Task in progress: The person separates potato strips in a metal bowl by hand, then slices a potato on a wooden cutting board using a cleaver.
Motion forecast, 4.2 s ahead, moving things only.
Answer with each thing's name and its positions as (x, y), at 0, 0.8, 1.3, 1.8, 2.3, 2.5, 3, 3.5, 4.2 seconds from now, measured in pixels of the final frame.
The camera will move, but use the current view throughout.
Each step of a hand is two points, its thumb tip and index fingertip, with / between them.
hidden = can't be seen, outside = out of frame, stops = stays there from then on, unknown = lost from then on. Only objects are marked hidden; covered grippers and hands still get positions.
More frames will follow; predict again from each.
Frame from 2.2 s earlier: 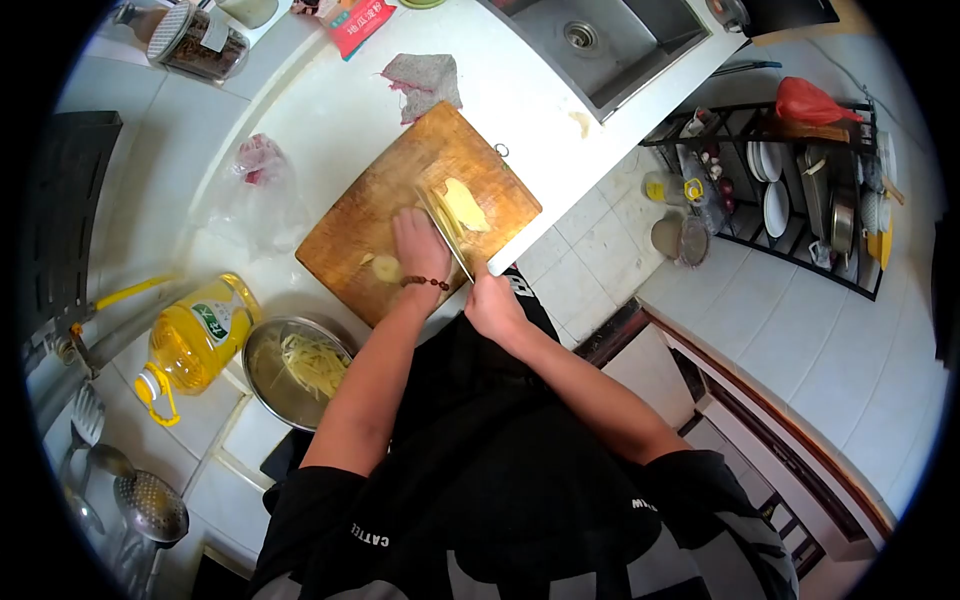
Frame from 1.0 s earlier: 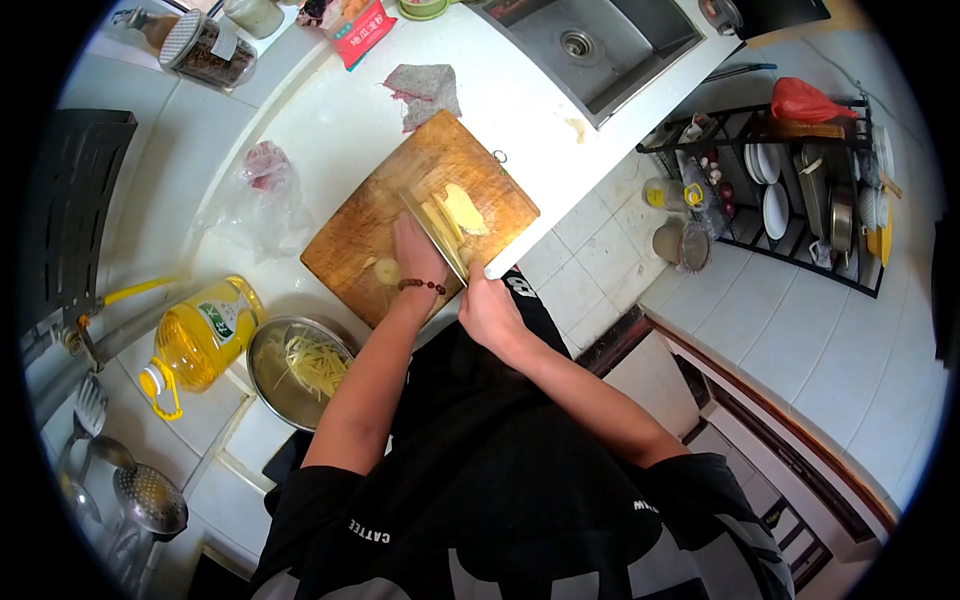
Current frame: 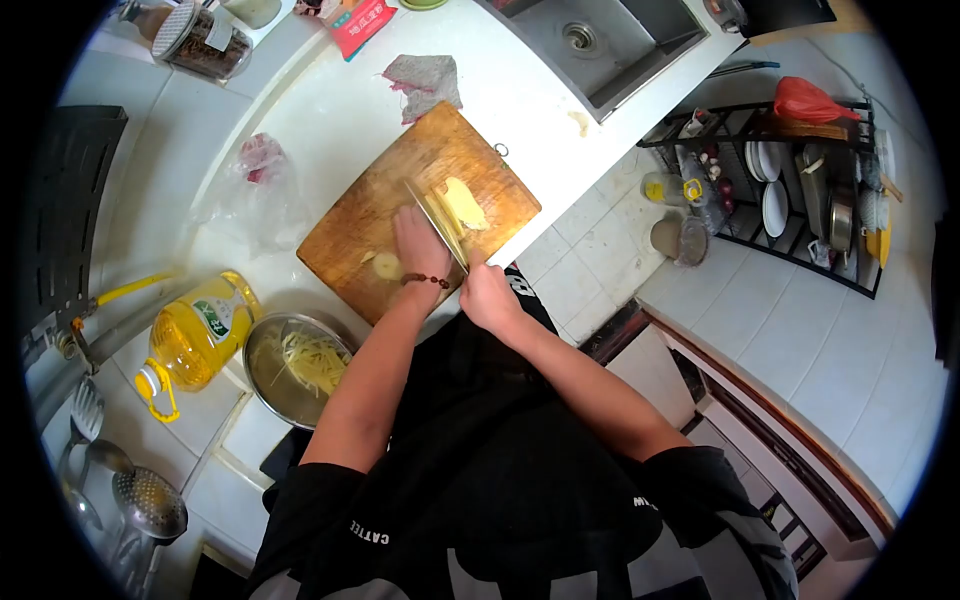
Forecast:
right hand: (471, 279)/(474, 263) (464, 260)/(469, 245) (471, 290)/(477, 278) (465, 280)/(470, 270) (461, 273)/(467, 262) (462, 271)/(463, 255) (468, 261)/(471, 252) (471, 291)/(476, 274) (465, 274)/(467, 259)

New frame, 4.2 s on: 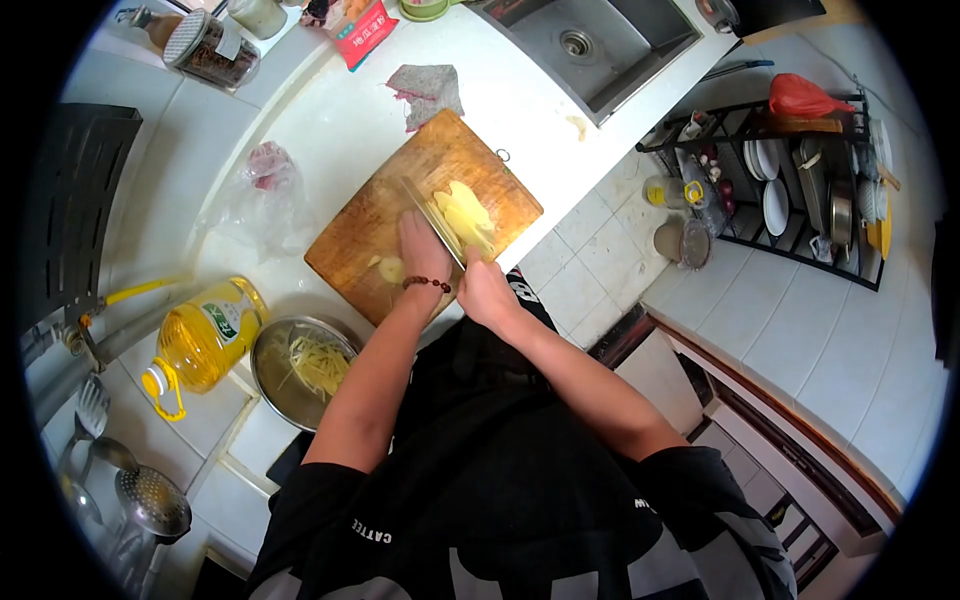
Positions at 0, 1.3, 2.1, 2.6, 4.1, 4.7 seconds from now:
right hand: (470, 275)/(471, 260) (471, 291)/(477, 279) (472, 293)/(478, 269) (466, 280)/(472, 265) (469, 292)/(475, 272) (466, 292)/(474, 281)

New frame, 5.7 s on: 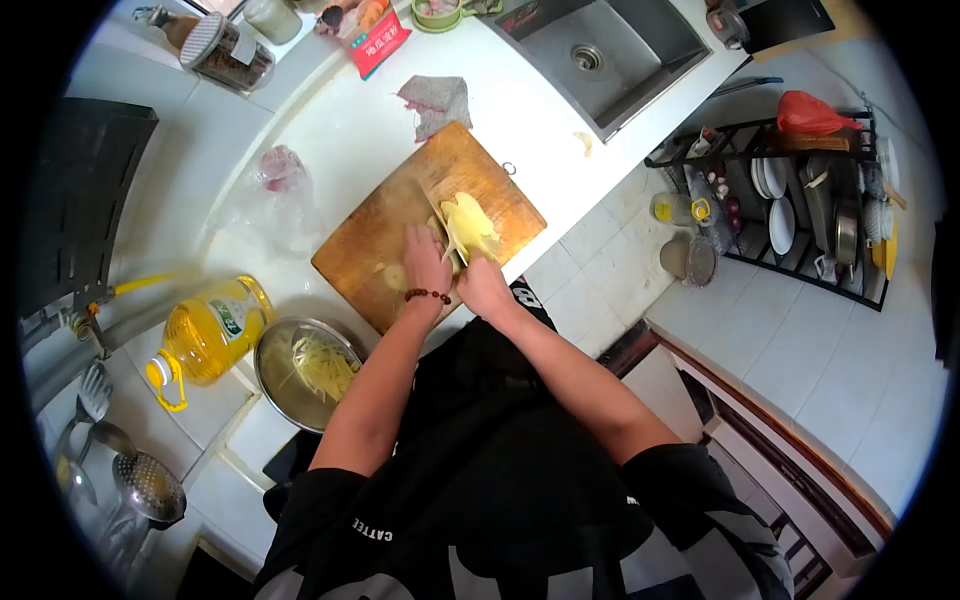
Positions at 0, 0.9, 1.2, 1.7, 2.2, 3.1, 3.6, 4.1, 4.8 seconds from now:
steel cleaver with black handle: (446, 225) (442, 231) (460, 234) (479, 193) (478, 139) (522, 164) (526, 169) (529, 180) (434, 237)
peeled potato: (439, 240) hidden hidden hidden hidden hidden (451, 290) (440, 268) (435, 253)
thin potato slice: hidden hidden hidden (476, 258) (440, 251) (449, 229) (443, 243) (443, 243) hidden
left hand: (436, 240)/(433, 238) (335, 245)/(433, 192) (319, 275)/(446, 163) (447, 235)/(444, 207) (426, 257)/(424, 251) (447, 219)/(438, 218) (423, 253)/(411, 249) (443, 248)/(418, 244) (439, 253)/(429, 240)
right hand: (466, 269)/(471, 260) (518, 279)/(523, 274) (545, 268)/(562, 266) (546, 220)/(552, 219) (532, 172)/(540, 169) (558, 196)/(567, 195) (561, 200)/(573, 197) (564, 217)/(563, 217) (464, 288)/(470, 288)

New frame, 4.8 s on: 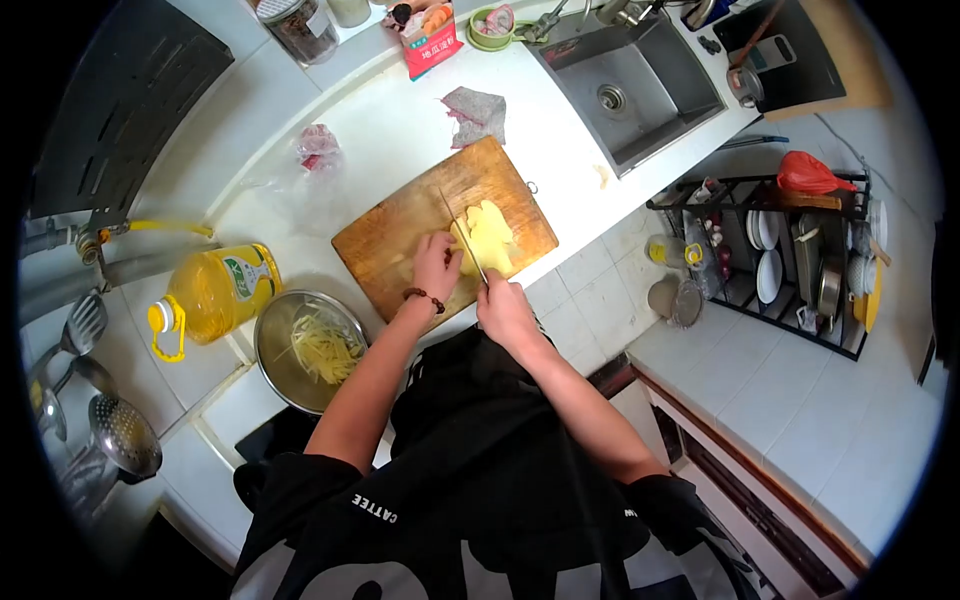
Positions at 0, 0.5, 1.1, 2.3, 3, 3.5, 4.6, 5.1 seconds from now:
steel cleaver with black handle: (463, 235) (463, 244) (464, 241) (483, 235) (477, 219) (469, 229) (463, 247) (468, 248)
right hand: (483, 286)/(488, 287) (478, 288)/(483, 287) (479, 292)/(483, 282) (494, 277)/(497, 274) (487, 260)/(491, 262) (486, 278)/(493, 280) (481, 302)/(488, 299) (480, 298)/(487, 297)

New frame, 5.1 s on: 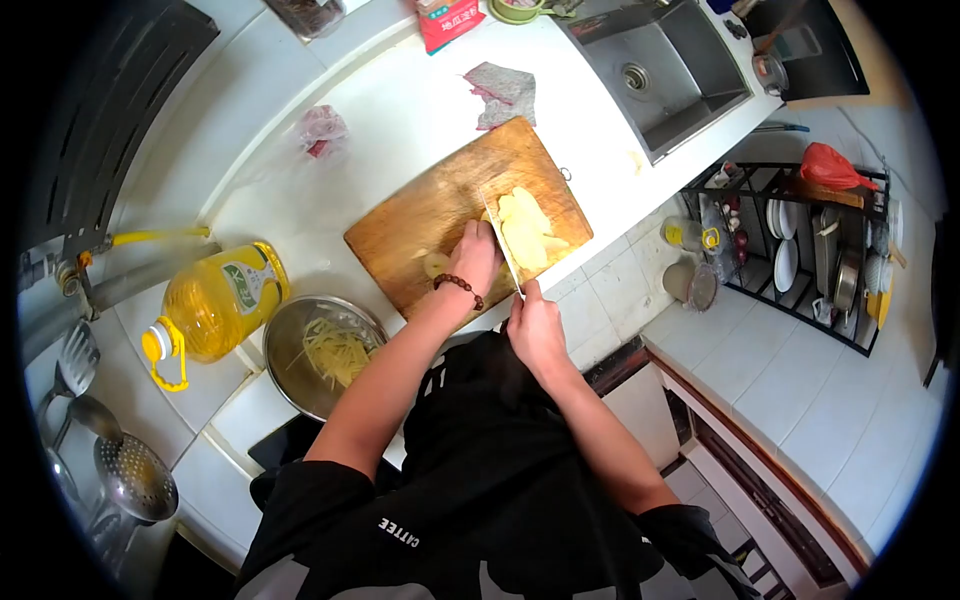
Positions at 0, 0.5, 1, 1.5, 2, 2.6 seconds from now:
left hand: (498, 247)/(489, 235) (493, 248)/(488, 235) (496, 248)/(490, 235) (495, 247)/(488, 238) (433, 188)/(432, 188) (496, 256)/(491, 244)
right hand: (517, 300)/(525, 298) (513, 291)/(520, 287) (516, 284)/(521, 278) (523, 288)/(528, 287) (545, 311)/(551, 297) (526, 297)/(531, 294)

